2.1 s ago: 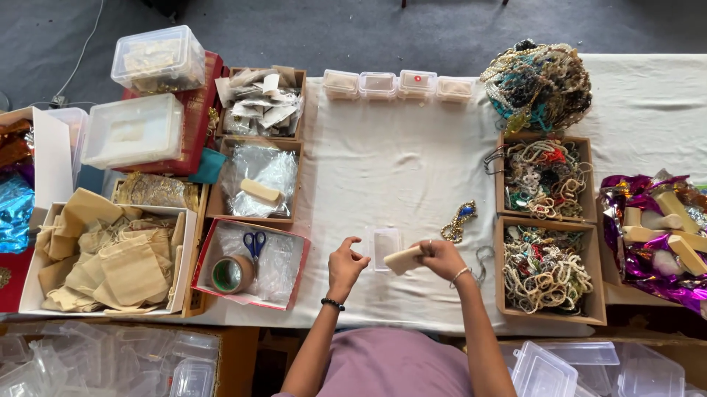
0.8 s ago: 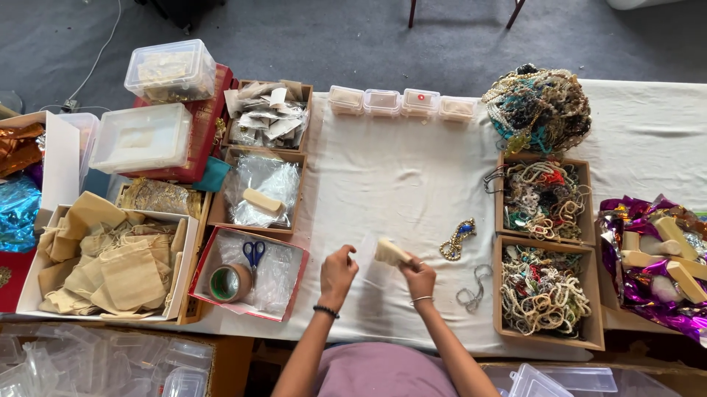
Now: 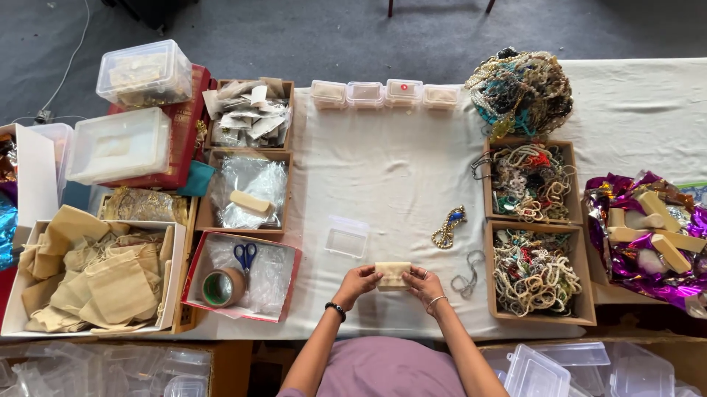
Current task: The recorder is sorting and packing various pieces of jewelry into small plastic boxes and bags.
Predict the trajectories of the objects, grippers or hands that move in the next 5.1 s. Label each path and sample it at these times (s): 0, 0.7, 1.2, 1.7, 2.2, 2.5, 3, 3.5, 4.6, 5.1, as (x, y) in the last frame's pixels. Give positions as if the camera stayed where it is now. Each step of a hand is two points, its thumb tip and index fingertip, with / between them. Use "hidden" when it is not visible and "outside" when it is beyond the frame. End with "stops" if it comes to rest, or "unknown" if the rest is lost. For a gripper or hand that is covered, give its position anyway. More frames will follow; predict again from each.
beige cloth pouch: (392, 275) (390, 273) (390, 274) (391, 270) (399, 233) (399, 230) (395, 228) (398, 229) (389, 244) (388, 236)
small clear plastic box: (347, 238) (347, 238) (347, 238) (347, 238) (347, 238) (347, 238) (347, 238) (347, 238) (337, 212) (374, 223)
left hand: (381, 273)/(384, 269) (382, 266)/(385, 269) (378, 250)/(379, 248) (387, 243)/(390, 241) (390, 210)/(393, 209) (386, 213)/(387, 215) (387, 211)/(391, 200) (387, 217)/(388, 219) (352, 236)/(358, 221) (367, 249)/(369, 243)
right hand: (405, 273)/(403, 267) (405, 275)/(408, 263) (403, 260)/(404, 253) (402, 248)/(404, 237) (410, 211)/(409, 212) (407, 216)/(408, 214) (404, 211)/(400, 207) (407, 220)/(403, 216) (398, 248)/(398, 239) (398, 243)/(398, 233)

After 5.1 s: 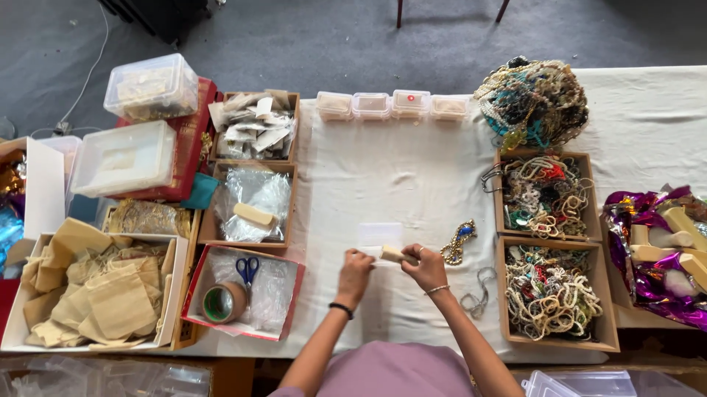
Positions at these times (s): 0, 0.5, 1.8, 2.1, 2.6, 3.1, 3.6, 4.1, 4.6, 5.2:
beige cloth pouch: (393, 255) (386, 256) (389, 253) (390, 252) (384, 219) (324, 89) (328, 102) stops
small clear plastic box: (379, 240) (392, 252) (390, 254) (391, 253) (386, 221) (323, 90) (328, 103) stops
gold necklace with blue stones: (458, 243) (458, 243) (458, 243) (458, 243) (458, 243) (458, 243) (458, 243) (456, 234) (398, 287) (398, 275)
left hand: (372, 267)/(374, 260) (375, 280)/(378, 262) (382, 276)/(376, 259) (383, 271)/(378, 257) (370, 226)/(367, 222) (320, 101)/(313, 95) (328, 134)/(317, 105) (383, 294)/(380, 271) (390, 266)/(395, 271) (391, 287)/(390, 277)
right hand: (403, 262)/(404, 252) (398, 258)/(395, 252) (406, 266)/(402, 249) (405, 267)/(403, 250) (407, 259)/(407, 241) (412, 254)/(407, 242) (414, 257)/(408, 245) (434, 249)/(443, 236) (397, 276)/(391, 274) (433, 263)/(429, 257)

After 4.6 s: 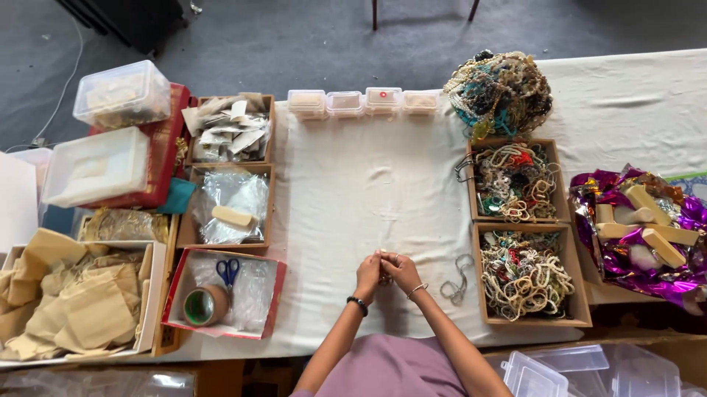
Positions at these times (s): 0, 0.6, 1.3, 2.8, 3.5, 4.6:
gold necklace with blue stones: (384, 270) (384, 258) (382, 253) (388, 273) (381, 237) (377, 223)
left hand: (376, 250)/(381, 254) (376, 267)/(375, 259) (343, 257)/(344, 251) (344, 268)/(346, 270) (344, 230)/(346, 233) (342, 231)/(341, 230)
right hand: (382, 258)/(377, 257) (416, 244)/(412, 238) (427, 244)/(433, 241) (427, 271)/(428, 266) (422, 232)/(428, 229) (423, 221)/(425, 217)

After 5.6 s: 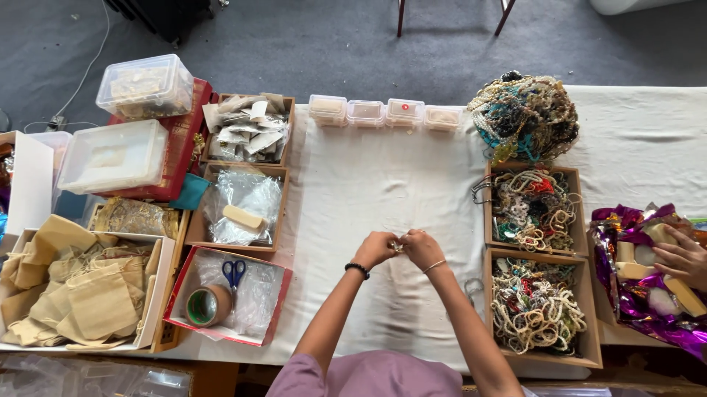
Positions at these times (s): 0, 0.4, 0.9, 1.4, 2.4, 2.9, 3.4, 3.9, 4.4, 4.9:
gold necklace with blue stones: (397, 245) (386, 248) (385, 249) (470, 206) (474, 162) stops
pale pink bead strand: hidden hidden hidden hidden (508, 219) (525, 216) (413, 247) (420, 262) (410, 258) (382, 279)
left hand: (397, 252)/(398, 242) (377, 244)/(379, 230) (375, 254)/(370, 243) (367, 284)/(373, 279) (365, 286)/(369, 282) (363, 285)/(368, 281) (406, 234)/(421, 230) (374, 255)/(386, 255) (264, 276)/(262, 275) (272, 294)/(258, 285)
right hand: (403, 246)/(399, 243) (403, 243)/(398, 241) (399, 252)/(404, 244) (479, 165)/(480, 163) (507, 220)/(508, 216) (589, 215)/(572, 196) (451, 251)/(443, 242) (428, 249)/(417, 242) (420, 248)/(408, 239) (387, 267)/(375, 262)

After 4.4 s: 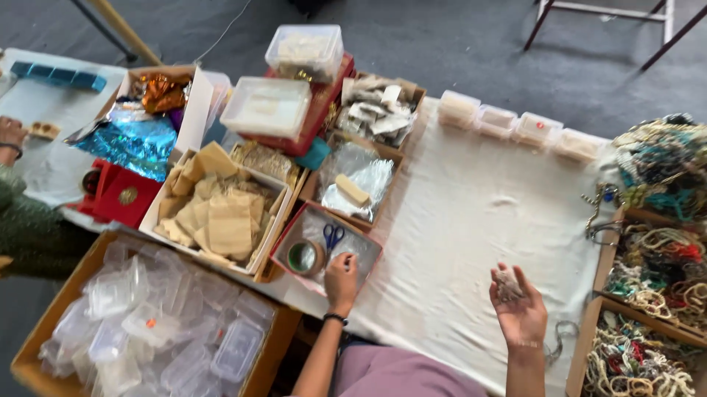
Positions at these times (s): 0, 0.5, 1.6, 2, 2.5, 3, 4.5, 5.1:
pale pink bead strand: (507, 286) (451, 289) (455, 281) (490, 305) (539, 316) (551, 301) (548, 293) (554, 298)
small clear plastic bag: hidden hidden (372, 277) (424, 287) (447, 274) (442, 260) (433, 265) (476, 267)
left hand: (354, 255)/(352, 253) (354, 273)/(344, 261) (367, 269)/(360, 258) (428, 276)/(426, 273) (439, 278)/(435, 254) (445, 269)/(440, 270) (426, 282)/(429, 281) (470, 266)/(467, 264)
right hand: (522, 279)/(511, 266) (476, 286)/(462, 276) (482, 263)/(451, 264) (499, 273)/(468, 271) (531, 287)/(500, 282) (540, 274)/(508, 273) (519, 292)/(512, 288) (522, 290)/(522, 283)

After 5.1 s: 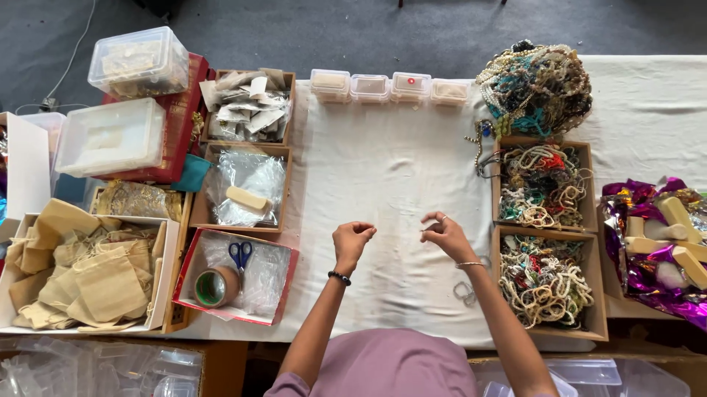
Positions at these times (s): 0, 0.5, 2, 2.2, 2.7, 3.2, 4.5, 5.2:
pale pink bead strand: (426, 239) (426, 239) (408, 226) (401, 224) (437, 215) (418, 243) (399, 243) (392, 238)
small clear plastic bag: (379, 228) (387, 232) (396, 238) (400, 226) (399, 226) (412, 239) (402, 237) (401, 233)
left hand: (373, 229)/(371, 228) (394, 233)/(381, 227) (402, 251)/(398, 217) (410, 237)/(393, 202) (408, 237)/(393, 209) (423, 251)/(410, 218) (415, 247)/(398, 217) (412, 243)/(396, 214)
right hand: (424, 235)/(423, 228) (392, 231)/(395, 232) (395, 230)/(396, 234) (398, 216)/(407, 224) (436, 184)/(435, 189) (439, 217)/(421, 213) (421, 215)/(407, 210) (409, 221)/(406, 203)

